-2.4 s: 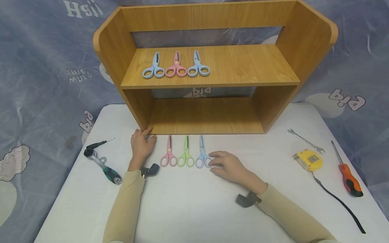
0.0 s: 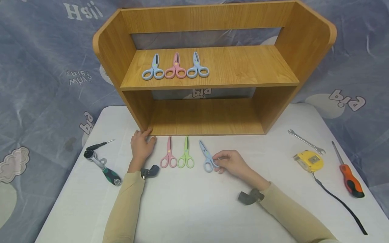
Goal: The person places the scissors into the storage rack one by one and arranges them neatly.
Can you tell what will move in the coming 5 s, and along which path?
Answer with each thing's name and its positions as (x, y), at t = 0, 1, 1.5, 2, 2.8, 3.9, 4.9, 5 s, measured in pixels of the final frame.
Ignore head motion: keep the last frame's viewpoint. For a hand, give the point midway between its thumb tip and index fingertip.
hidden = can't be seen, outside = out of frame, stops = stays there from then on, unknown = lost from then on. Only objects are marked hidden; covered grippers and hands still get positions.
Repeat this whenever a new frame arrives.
light blue scissors: (208, 157) (207, 162) (206, 159) (225, 123) (227, 60) (218, 66) stops
right hand: (219, 161) (217, 167) (216, 167) (235, 133) (231, 63) (224, 72) stops

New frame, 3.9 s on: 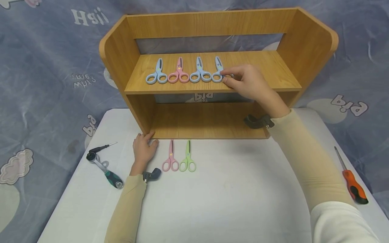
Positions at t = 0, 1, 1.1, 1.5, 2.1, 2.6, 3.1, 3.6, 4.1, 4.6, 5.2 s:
right hand: (227, 76) (226, 76) (226, 76) (227, 76) (233, 84) (226, 126) (215, 140) (197, 162) (196, 172) (198, 172) (200, 166)

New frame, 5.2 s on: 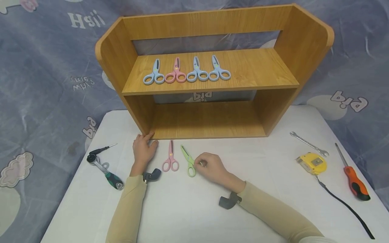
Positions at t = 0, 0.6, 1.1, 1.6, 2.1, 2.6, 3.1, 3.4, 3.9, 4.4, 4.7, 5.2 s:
light green scissors: (190, 161) (193, 161) (193, 162) (191, 162) (192, 163) (192, 162) (191, 162) (191, 163) (192, 163) (214, 134) (231, 92) (244, 64)
right hand: (199, 165) (202, 163) (199, 168) (198, 169) (200, 167) (201, 168) (200, 168) (200, 168) (201, 167) (228, 139) (249, 99) (252, 66)

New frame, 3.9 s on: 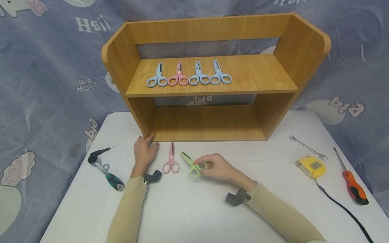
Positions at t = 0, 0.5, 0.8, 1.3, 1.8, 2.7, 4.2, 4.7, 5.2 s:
light green scissors: (193, 165) (215, 136) (232, 95) (244, 69) (241, 73) stops
right hand: (202, 169) (230, 140) (250, 101) (252, 71) (247, 76) (245, 76) (251, 86) (216, 130) (199, 146)

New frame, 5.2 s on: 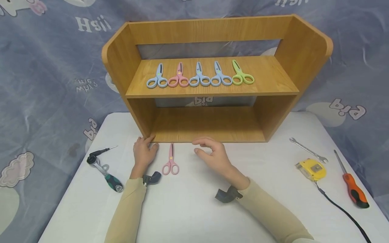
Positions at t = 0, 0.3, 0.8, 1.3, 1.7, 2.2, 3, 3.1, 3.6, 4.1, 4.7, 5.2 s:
pink scissors: (171, 161) (171, 161) (171, 161) (171, 161) (171, 161) (171, 161) (171, 161) (171, 161) (171, 161) (171, 161) (186, 164) (204, 148)
right hand: (199, 147) (189, 159) (186, 168) (186, 169) (184, 172) (183, 174) (187, 168) (187, 167) (187, 167) (180, 176) (194, 174) (214, 153)

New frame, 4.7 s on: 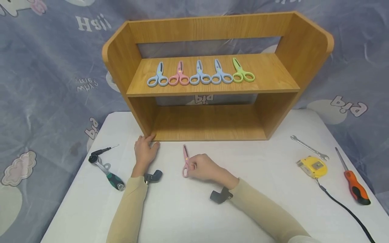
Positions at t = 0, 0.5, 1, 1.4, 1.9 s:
pink scissors: (187, 162) (204, 147) (263, 68) (267, 67) (262, 70)
right hand: (195, 173) (215, 151) (272, 78) (275, 67) (273, 72)

